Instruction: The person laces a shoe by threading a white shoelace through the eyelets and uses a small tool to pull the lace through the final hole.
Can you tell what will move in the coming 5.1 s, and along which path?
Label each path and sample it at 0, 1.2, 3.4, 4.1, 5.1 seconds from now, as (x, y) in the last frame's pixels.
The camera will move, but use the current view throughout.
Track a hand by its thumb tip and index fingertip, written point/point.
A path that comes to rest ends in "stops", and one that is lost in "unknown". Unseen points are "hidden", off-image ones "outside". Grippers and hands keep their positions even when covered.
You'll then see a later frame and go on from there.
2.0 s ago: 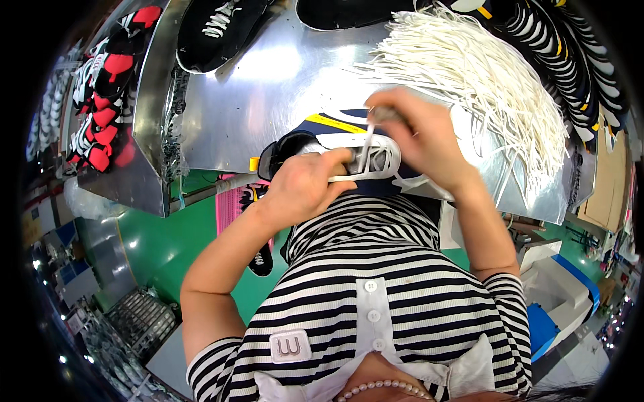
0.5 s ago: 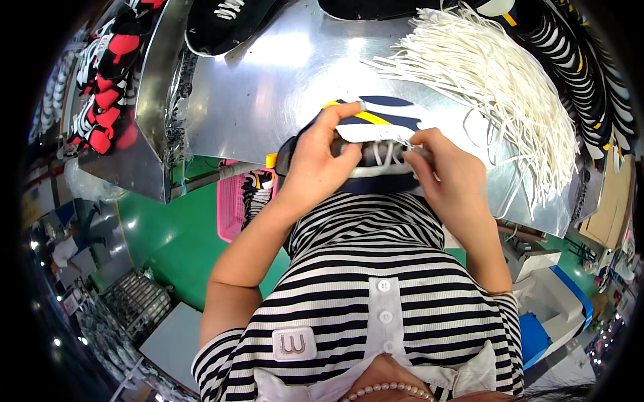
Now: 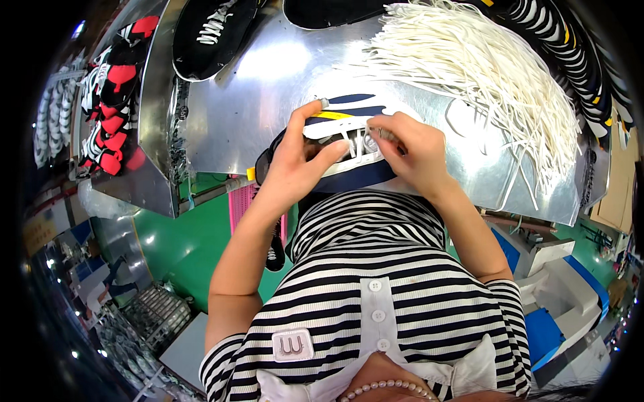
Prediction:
navy, white and yellow shoe upper: (342, 143) (340, 132) (342, 100) (349, 121) (347, 120)
white shoelace: (359, 146) (362, 135) (377, 134) (379, 115) (378, 125)
small lacing hook tool: (384, 135) (389, 132) (403, 203) (409, 110) (395, 155)
left hand: (336, 139)/(326, 113) (334, 122)/(319, 99) (351, 131)/(352, 117) (368, 144)/(356, 129) (373, 160)/(359, 145)
right hand: (378, 135)/(375, 123) (381, 142)/(378, 129) (375, 213)/(373, 216) (379, 105)/(384, 93) (381, 152)/(391, 146)

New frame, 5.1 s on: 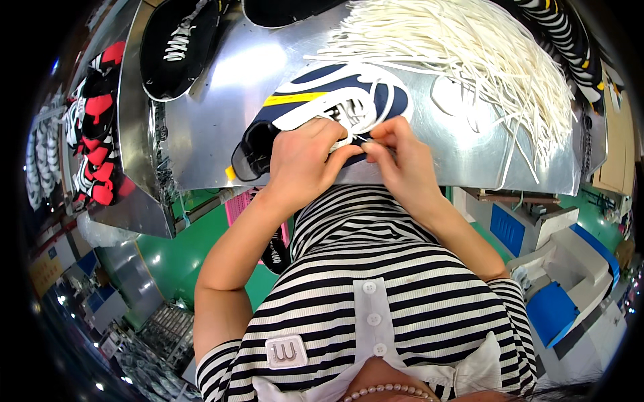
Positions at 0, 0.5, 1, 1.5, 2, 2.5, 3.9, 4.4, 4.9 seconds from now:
navy, white and yellow shoe upper: (327, 116) (323, 127) (316, 133) (321, 141) (329, 150) (320, 147) (320, 143) (319, 136) (320, 146)
white shoelace: (360, 116) (354, 154) (354, 162) (345, 140) (369, 145) (349, 142) (347, 144) (335, 128) (331, 142)
small lacing hook tool: (382, 146) (413, 135) (354, 122) (378, 110) (528, 11) (374, 109) (387, 133) (377, 109) (345, 143)
left hand: (359, 153)/(343, 140) (338, 156)/(332, 154) (337, 161)/(333, 155) (343, 167)/(327, 121) (343, 170)/(338, 117) (333, 144)/(315, 111) (324, 142)/(312, 109) (323, 139)/(299, 103) (331, 144)/(317, 110)
right hand: (367, 144)/(377, 136) (393, 144)/(387, 117) (337, 134)/(333, 119) (349, 121)/(346, 116) outside (348, 120)/(347, 117) (377, 140)/(376, 124) (361, 111)/(364, 100) (344, 140)/(338, 135)

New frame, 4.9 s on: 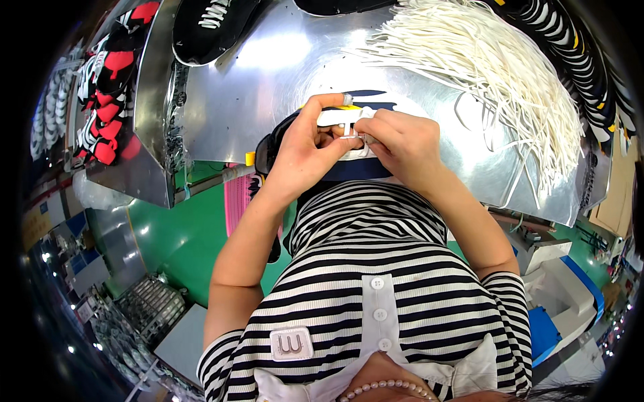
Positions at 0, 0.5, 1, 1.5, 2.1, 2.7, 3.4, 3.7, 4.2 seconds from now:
navy, white and yellow shoe upper: (342, 138) (350, 114) (352, 119) (352, 122) (348, 116) (358, 141) (362, 127) (345, 129) (182, 71)
white shoelace: (354, 136) (365, 123) (373, 123) (369, 119) (368, 122) (381, 144) (372, 136) (350, 133) (186, 84)
small lacing hook tool: (368, 139) (373, 172) (388, 151) (396, 138) (385, 155) (419, 98) (407, 118) (389, 96) hidden
left hand: (354, 138)/(345, 103) (346, 109)/(337, 86) (345, 148)/(340, 135) (355, 145)/(346, 133) (356, 156)/(358, 139) (340, 182)/(328, 174) (334, 130)/(334, 119) (290, 168)/(285, 149) (228, 44)/(222, 34)
right hand: (367, 136)/(363, 130) (361, 174)/(357, 164) (363, 150)/(367, 147) (372, 138)/(383, 121) (372, 150)/(380, 148) (398, 96)/(404, 85) (390, 120)/(394, 113) (371, 95)/(370, 93) (520, 223)/(518, 215)

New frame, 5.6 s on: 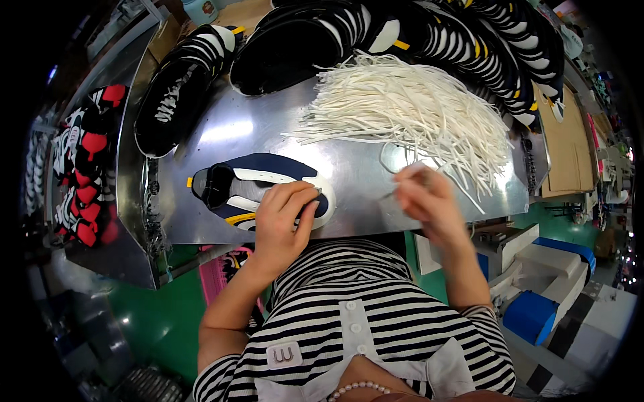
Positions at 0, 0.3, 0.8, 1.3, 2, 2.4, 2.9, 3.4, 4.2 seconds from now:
small lacing hook tool: (415, 184) (323, 190) (319, 156) (342, 155) (342, 201) (338, 207) (332, 187) (361, 158) (311, 226)
navy, white and yellow shoe upper: (264, 191) (258, 190) (271, 204) (289, 191) (277, 178) (274, 179) (267, 191) (269, 192) (229, 138)
white shoelace: (402, 161) (361, 169) (316, 159) (333, 144) (305, 183) (309, 197) (307, 208) (306, 209) (263, 193)
left hand: (317, 207)/(317, 194) (241, 206)/(234, 192) (281, 178)/(301, 188) (308, 174)/(328, 177) (293, 177)/(304, 181) (292, 179)/(303, 186) (297, 185)/(298, 176) (282, 188)/(292, 196) (219, 191)/(208, 178)
right hand: (404, 184)/(398, 182) (299, 185)/(297, 182) (293, 161)/(294, 164) (312, 150)/(306, 150) (315, 203)/(319, 203) (316, 211)/(321, 197) (319, 190)/(322, 179) (336, 171)/(342, 138) (313, 232)/(313, 226)

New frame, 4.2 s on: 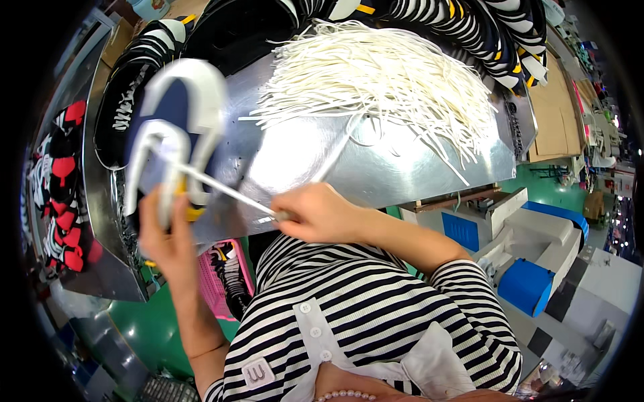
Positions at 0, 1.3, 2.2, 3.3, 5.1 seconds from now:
small lacing hook tool: (282, 216) (380, 125) (267, 149) (289, 194) (315, 135)
navy, white and yellow shoe upper: (176, 141) (181, 173) (211, 198) (207, 196) (218, 184)
white shoelace: (226, 189) (295, 108) (253, 169) (257, 168) (227, 187)
left hand: (179, 197)/(167, 186) (364, 167)/(375, 143) (260, 189)/(248, 189) (242, 206)/(242, 193) (176, 241)/(171, 235)
right hand: (284, 222)/(284, 216) (355, 140)/(342, 130) (245, 162)/(244, 145) (283, 201)/(288, 187) (296, 142)/(307, 136)

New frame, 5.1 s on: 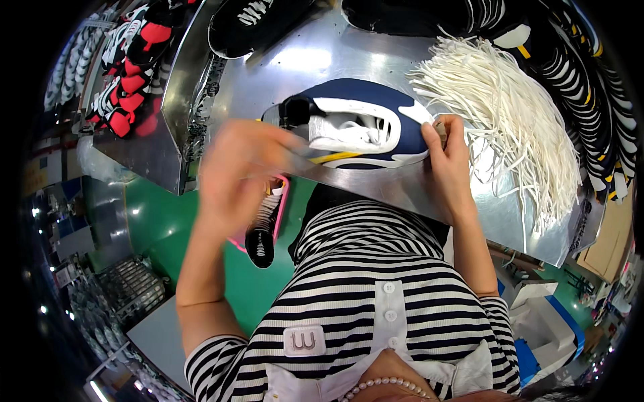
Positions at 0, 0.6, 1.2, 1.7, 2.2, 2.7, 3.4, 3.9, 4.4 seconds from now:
small lacing hook tool: (441, 133) (417, 129) (388, 138) (390, 139) hidden hidden (398, 174) (386, 175) (388, 162)
navy, white and yellow shoe upper: (350, 125) (371, 121) (351, 127) (357, 131) (363, 126) (380, 132) (372, 135) (360, 134) (353, 146)
white shoelace: (354, 133) (388, 152) (377, 158) (376, 160) (377, 156) (389, 137) (375, 151) (373, 159) (374, 183)
left hand: (267, 155)/(266, 147) (353, 135)/(348, 124) (361, 131)/(356, 128) (358, 134)/(355, 140) (357, 131)/(351, 148) (302, 156)/(317, 133) (355, 159)/(347, 149) (359, 169)/(349, 160) (358, 186)/(356, 180)
right hand: (423, 128)/(433, 129) (391, 131)/(390, 124) (370, 142)/(383, 124) (384, 144)/(387, 141) (395, 133)/(397, 128) (383, 111)/(389, 101) (390, 173)/(394, 159) (377, 177)/(382, 169) (384, 170)/(381, 156)

